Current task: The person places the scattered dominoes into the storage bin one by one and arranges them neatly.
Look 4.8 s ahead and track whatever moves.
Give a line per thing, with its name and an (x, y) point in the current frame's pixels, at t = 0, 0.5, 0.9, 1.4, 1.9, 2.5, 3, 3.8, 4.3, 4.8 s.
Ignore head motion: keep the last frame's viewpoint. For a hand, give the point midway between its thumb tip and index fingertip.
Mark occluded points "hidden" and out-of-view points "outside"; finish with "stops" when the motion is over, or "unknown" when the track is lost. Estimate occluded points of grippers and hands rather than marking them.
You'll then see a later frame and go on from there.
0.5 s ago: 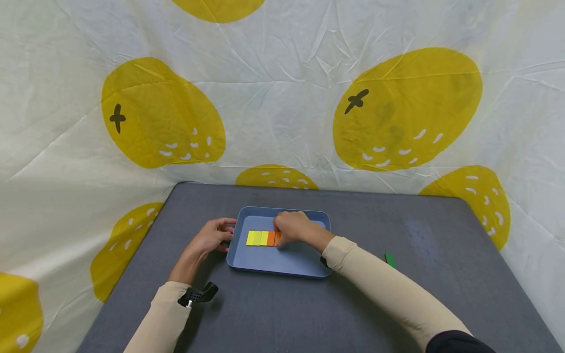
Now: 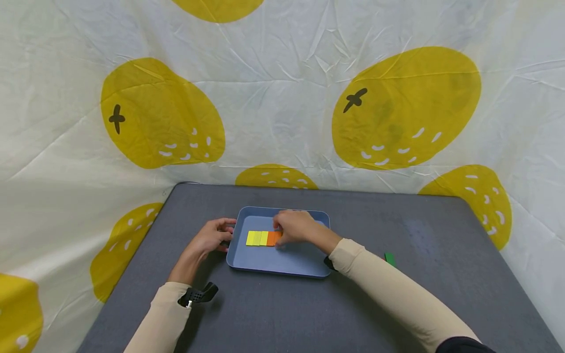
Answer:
orange domino: hidden hidden (372, 264) (372, 264) (372, 264) (372, 265) (369, 260) (365, 255) (360, 249) (350, 242)
right hand: (281, 239) (296, 233) (321, 234) (346, 243) (366, 254) (375, 268) (373, 264) (370, 259) (367, 253) (356, 246)

